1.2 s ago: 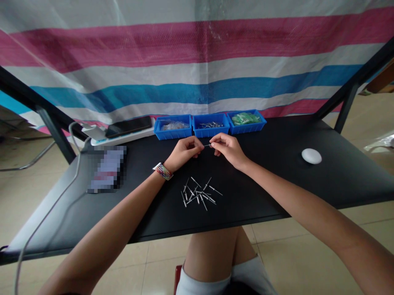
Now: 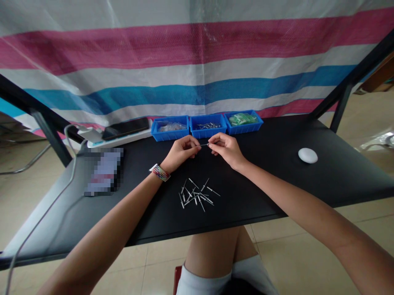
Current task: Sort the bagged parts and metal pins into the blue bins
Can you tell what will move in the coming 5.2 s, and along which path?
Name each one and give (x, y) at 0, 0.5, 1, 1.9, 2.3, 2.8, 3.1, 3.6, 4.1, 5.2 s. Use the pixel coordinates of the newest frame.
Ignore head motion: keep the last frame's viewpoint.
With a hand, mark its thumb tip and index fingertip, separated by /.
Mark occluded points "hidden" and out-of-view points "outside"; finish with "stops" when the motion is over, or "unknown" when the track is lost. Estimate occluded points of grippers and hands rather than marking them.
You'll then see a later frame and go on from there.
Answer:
thin metal pin: (205, 145) (204, 144) (213, 132) hidden hidden hidden hidden hidden hidden hidden
thin metal pin: (193, 183) (193, 183) (193, 183) (194, 182) (200, 177) (201, 162) (203, 147) stops
left hand: (203, 149)/(199, 147) (203, 146)/(198, 149) (202, 146)/(198, 145) (196, 141)/(197, 139) (196, 142)/(197, 140) (196, 142)/(197, 141) (197, 143)/(197, 148) (201, 145)/(199, 151) stops
right hand: (208, 146)/(210, 143) (208, 146)/(209, 144) (216, 132)/(219, 134) (202, 173)/(193, 181) (201, 170)/(198, 177) (208, 160)/(208, 164) (208, 149)/(211, 149) (210, 145)/(212, 144) stops

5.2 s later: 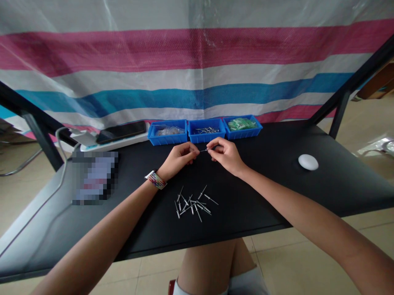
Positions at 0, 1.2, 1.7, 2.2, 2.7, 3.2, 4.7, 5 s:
thin metal pin: (204, 151) (204, 150) (204, 151) (203, 151) (217, 129) hidden hidden hidden
thin metal pin: (202, 193) (202, 193) (202, 193) (202, 193) (202, 193) (202, 193) (200, 155) (203, 155)
right hand: (207, 151)/(208, 148) (206, 152)/(207, 149) (207, 151)/(209, 148) (206, 151)/(208, 149) (219, 131)/(221, 133) (204, 173)/(202, 176) (200, 156)/(202, 156) (204, 153)/(206, 153)

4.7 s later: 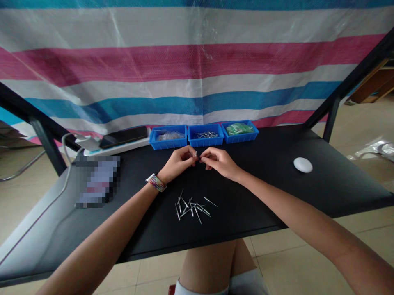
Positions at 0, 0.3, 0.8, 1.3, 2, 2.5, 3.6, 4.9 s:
right hand: (199, 160)/(201, 159) (203, 156)/(205, 156) (205, 156)/(208, 155) (205, 153)/(206, 153) (206, 155)/(208, 153) (206, 153)/(207, 153) (207, 154)/(209, 151) (204, 197)/(204, 196)

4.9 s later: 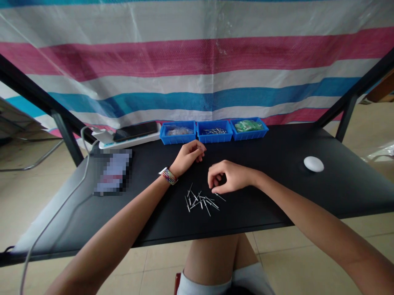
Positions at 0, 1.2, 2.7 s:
thin metal pin: (219, 196) (212, 157) (214, 149)
right hand: (213, 191)/(213, 190) (217, 157)/(219, 156) (217, 149)/(219, 148)

